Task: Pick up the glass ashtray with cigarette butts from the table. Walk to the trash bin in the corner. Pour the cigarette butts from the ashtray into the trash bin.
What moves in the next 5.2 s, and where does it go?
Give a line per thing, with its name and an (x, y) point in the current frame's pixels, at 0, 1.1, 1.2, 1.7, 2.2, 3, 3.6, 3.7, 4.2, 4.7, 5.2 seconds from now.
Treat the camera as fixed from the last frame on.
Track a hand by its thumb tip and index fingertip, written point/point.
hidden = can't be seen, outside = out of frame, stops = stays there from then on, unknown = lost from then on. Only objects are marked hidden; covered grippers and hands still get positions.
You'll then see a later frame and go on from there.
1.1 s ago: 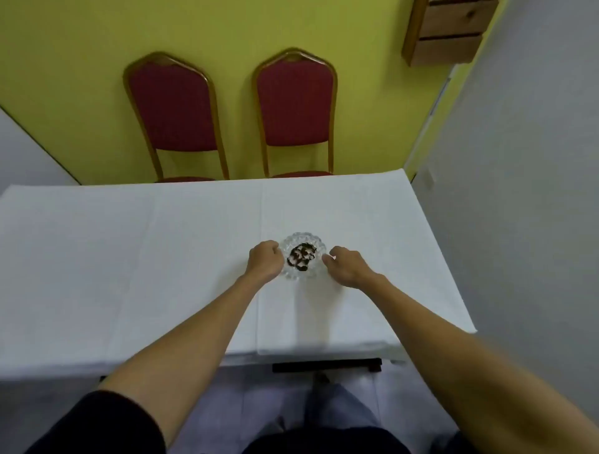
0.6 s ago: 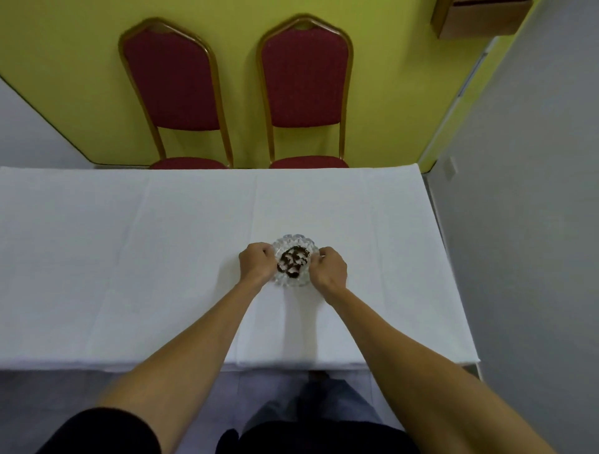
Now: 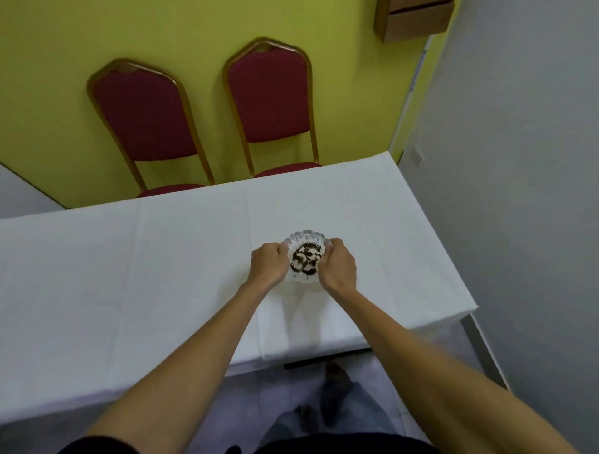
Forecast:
clear glass ashtray: (307, 256) (559, 428) outside outside outside (501, 442) (502, 440) (503, 439) (496, 436) (491, 431) (490, 428)
left hand: (281, 240)/(279, 265) (563, 392)/(576, 395) (584, 417)/(594, 417) outside (538, 448)/(544, 451) (503, 424)/(511, 425) (501, 416)/(508, 419) (500, 415)/(507, 418) (487, 411)/(495, 399) stops
right hand: (331, 244)/(327, 250) outside/(583, 435) outside outside outside outside outside/(504, 453) outside/(508, 453) (508, 452)/(502, 447) (500, 443)/(491, 438) (501, 442)/(492, 438)

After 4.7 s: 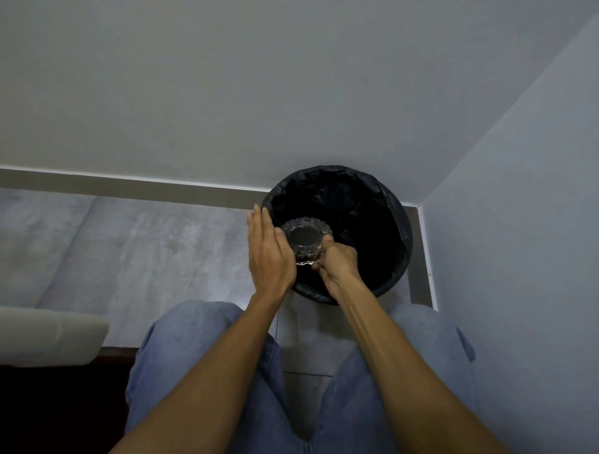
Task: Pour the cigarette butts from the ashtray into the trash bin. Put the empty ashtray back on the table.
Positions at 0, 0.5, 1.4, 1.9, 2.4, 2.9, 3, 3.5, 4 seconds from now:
clear glass ashtray: (305, 240) (302, 240) (302, 217) (278, 179) hidden hidden hidden hidden hidden
left hand: (274, 229)/(259, 208) (274, 232)/(259, 209) (276, 212)/(281, 197) (226, 164)/(251, 171) unknown
right hand: (323, 237)/(314, 247) (321, 234)/(314, 245) (304, 228)/(305, 220) (273, 209)/(271, 186) unknown

